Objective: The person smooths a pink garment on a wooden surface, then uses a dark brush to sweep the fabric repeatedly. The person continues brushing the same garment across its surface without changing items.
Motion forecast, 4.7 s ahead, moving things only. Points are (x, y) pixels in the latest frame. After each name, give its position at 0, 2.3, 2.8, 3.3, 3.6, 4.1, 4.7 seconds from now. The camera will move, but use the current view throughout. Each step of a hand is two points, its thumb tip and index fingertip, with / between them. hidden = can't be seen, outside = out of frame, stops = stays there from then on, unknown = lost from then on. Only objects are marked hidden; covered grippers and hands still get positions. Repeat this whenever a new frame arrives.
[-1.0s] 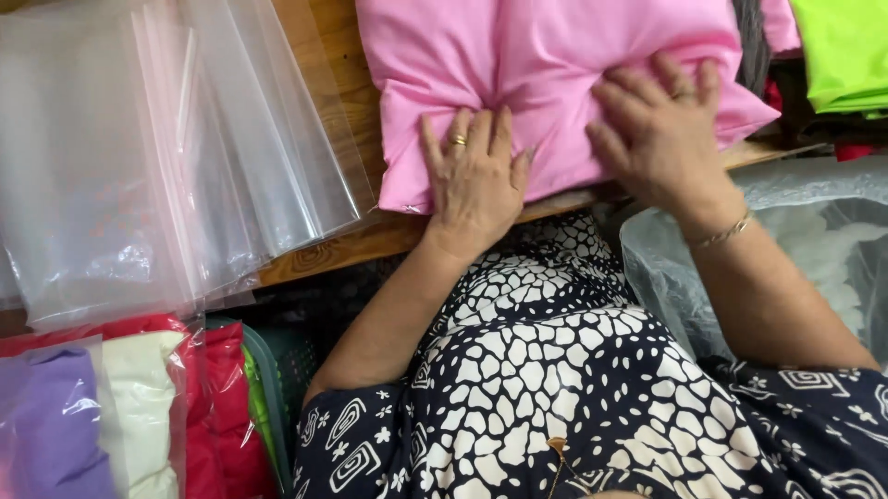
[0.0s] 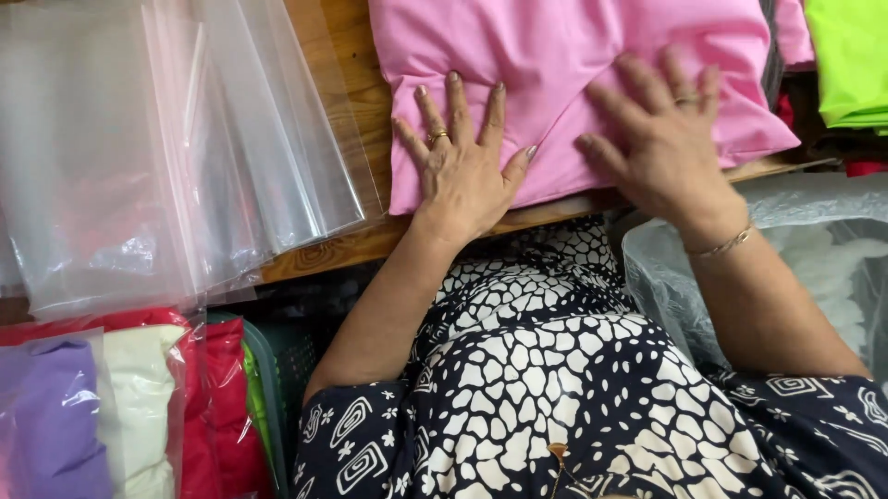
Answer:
pink cushion: (576, 83) (535, 77) (556, 124) (529, 82) (531, 90) (557, 71) (527, 77)
dark feather duster: (771, 55) hidden (506, 25) (536, 38) (552, 45) (525, 47) (686, 37)
left hand: (533, 145)/(499, 80) (464, 39)/outside (535, 64)/outside (544, 62)/outside (531, 58)/outside (517, 47)/outside (535, 54)/outside

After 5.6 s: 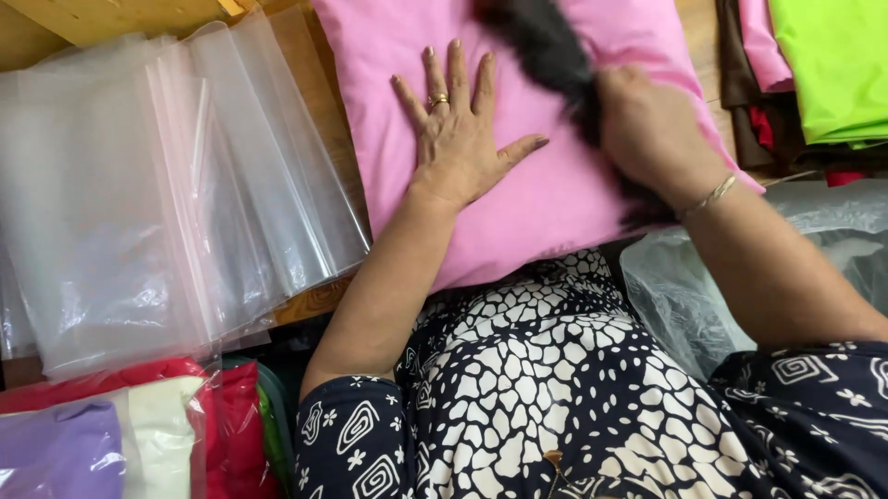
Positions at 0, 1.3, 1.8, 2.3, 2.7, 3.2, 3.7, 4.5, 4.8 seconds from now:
pink cushion: (520, 118) (538, 116) (532, 98) (539, 118) (527, 129) (532, 122) (512, 133) (538, 109) (539, 130)
dark feather duster: (586, 97) (565, 130) (512, 130) (591, 123) (650, 117) (535, 214) (593, 40) (487, 154) (687, 57)
left hand: (548, 136)/(483, 60) (548, 187)/(516, 116) (549, 202)/(524, 128) (538, 211)/(514, 151) (457, 180)/(452, 138) (552, 191)/(505, 115) (547, 187)/(513, 123) (546, 182)/(525, 130) (536, 184)/(507, 104)
right hand: (618, 108)/(615, 98) (604, 141)/(580, 120) (554, 113)/(525, 105) unknown

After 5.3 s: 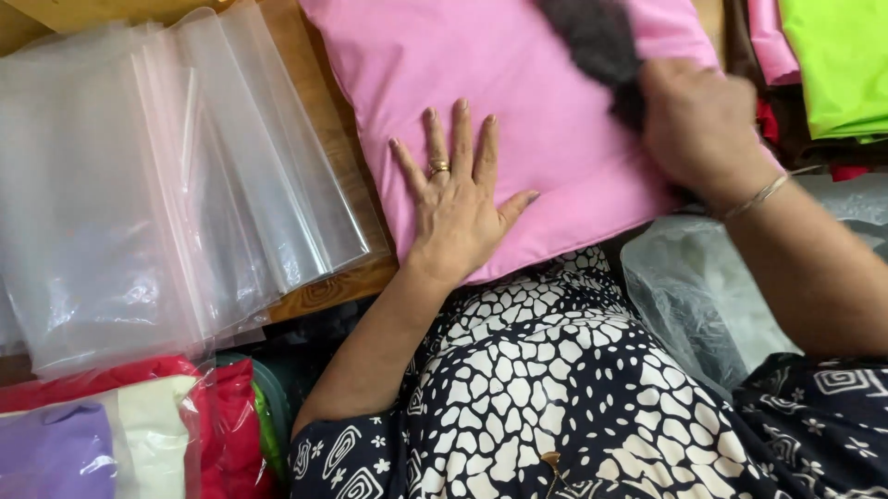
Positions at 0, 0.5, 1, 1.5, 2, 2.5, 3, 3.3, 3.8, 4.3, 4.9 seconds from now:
pink cushion: (520, 118) (538, 114) (512, 120) (501, 116) (518, 126) (508, 213) (507, 135) (511, 157) (522, 161) (520, 147) (535, 150)
dark feather duster: (627, 90) (719, 86) (642, 138) (637, 13) (652, 56) (633, 141) (686, 31) (524, 154) (560, 45) (674, 25) (652, 31)
left hand: (538, 192)/(490, 112) (562, 195)/(481, 137) (488, 118)/(432, 47) (511, 156)/(463, 87) (477, 194)/(471, 122) (508, 175)/(433, 102) (500, 132)/(429, 67) (496, 143)/(445, 89) (511, 151)/(451, 86) (500, 139)/(437, 73) (513, 131)/(453, 61)
right hand: (657, 101)/(656, 98) (702, 67)/(726, 63) (645, 164)/(649, 143) (645, 13)/outside (647, 47)/(659, 28) (637, 136)/(638, 93) (697, 25)/(690, 11) (564, 157)/(529, 105) (573, 49)/(550, 4) (678, 12)/(679, 16) (670, 69)/(665, 16)

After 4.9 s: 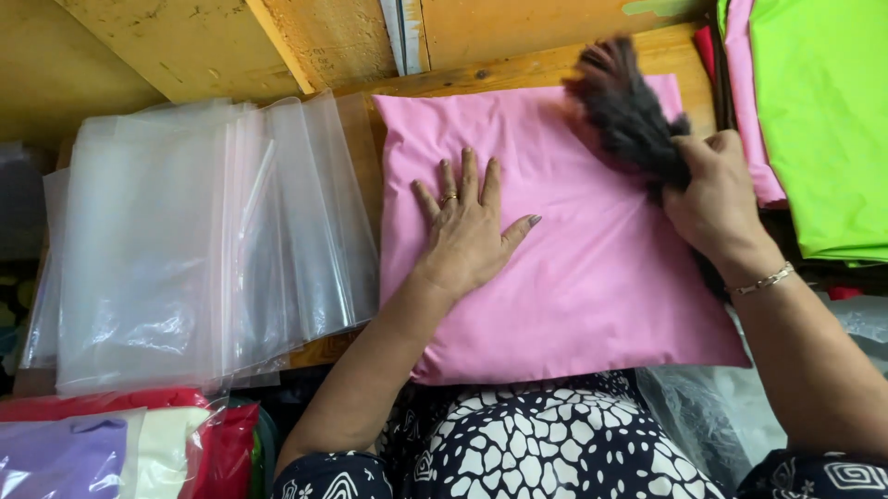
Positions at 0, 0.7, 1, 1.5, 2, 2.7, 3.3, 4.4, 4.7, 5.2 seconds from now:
pink cushion: (555, 236) (569, 222) (557, 214) (576, 214) (581, 223) (540, 228) (535, 223) (565, 196) (531, 219) (539, 212)
dark feather duster: (659, 152) (515, 197) (533, 112) (693, 113) (697, 157) (540, 212) (511, 188) (640, 86) (557, 174) (683, 162)
left hand: (537, 217)/(491, 157) (559, 292)/(531, 241) (561, 285)/(528, 213) (547, 279)/(522, 230) (485, 219)/(480, 203) (518, 183)/(460, 125) (521, 209)/(482, 160) (544, 235)/(522, 243) (514, 167)/(480, 142) (524, 198)/(488, 154)
right hand: (674, 183)/(670, 142) (518, 197)/(487, 183) (523, 116)/(510, 94) (695, 121)/(686, 106) (701, 194)/(707, 144) (538, 203)/(516, 170) (535, 206)/(537, 151) (640, 93)/(621, 60) (540, 163)/(540, 127) (683, 138)/(685, 133)

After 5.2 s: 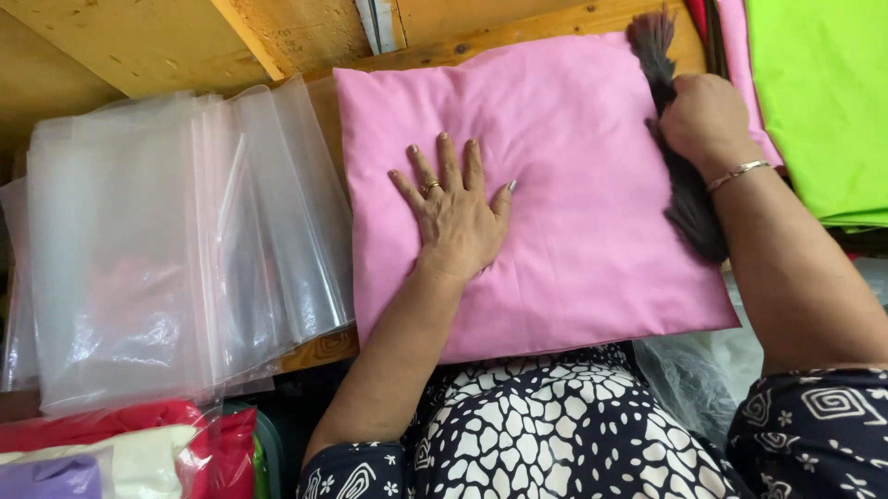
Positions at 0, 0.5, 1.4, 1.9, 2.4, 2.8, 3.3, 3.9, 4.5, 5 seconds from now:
pink cushion: (527, 201) (510, 202) (524, 207) (532, 197) (576, 111) (536, 155) (541, 145) (535, 212) (530, 206) (516, 202)
dark feather duster: (673, 139) (593, 190) (641, 148) (672, 119) (629, 118) (594, 117) (660, 73) (555, 152) (523, 83) (503, 84)
left hand: (511, 187)/(472, 143) (504, 189)/(465, 144) (494, 188)/(457, 146) (396, 145)/(374, 139) (365, 193)/(384, 188) (511, 168)/(469, 133) (532, 202)/(507, 155) (528, 241)/(509, 203) (546, 250)/(520, 184) (542, 256)/(520, 189)
right hand: (673, 113)/(674, 108) (604, 187)/(599, 153) (643, 117)/(649, 107) (648, 77)/(649, 51) unknown

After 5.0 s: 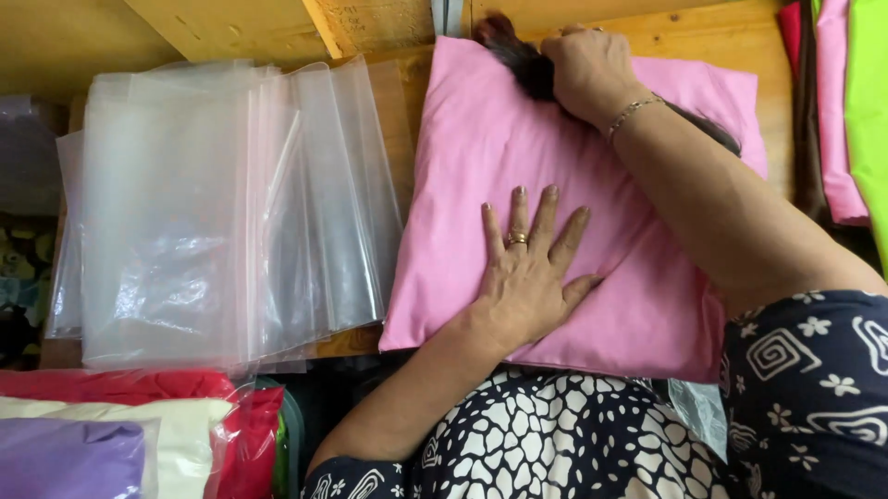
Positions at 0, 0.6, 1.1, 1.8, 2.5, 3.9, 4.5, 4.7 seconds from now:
pink cushion: (576, 215) (588, 205) (590, 210) (598, 221) (580, 220) (577, 234) stops
dark feather duster: (576, 86) (681, 98) (601, 226) (754, 208) (666, 90) (671, 199) (605, 197) (749, 182)
left hand: (598, 275)/(586, 204) (604, 271)/(582, 201) (608, 271)/(589, 206) (510, 182)/(453, 124) (629, 368)/(631, 321) (531, 144)/(524, 87) (531, 145)/(523, 100) (536, 146)/(527, 99)
right hand: (556, 66)/(549, 64) (693, 103)/(698, 99) (620, 219)/(608, 209) (703, 232)/(728, 163) (619, 78)/(667, 17) (708, 245)/(702, 198) (648, 254)/(638, 198) (753, 224)/(760, 193)

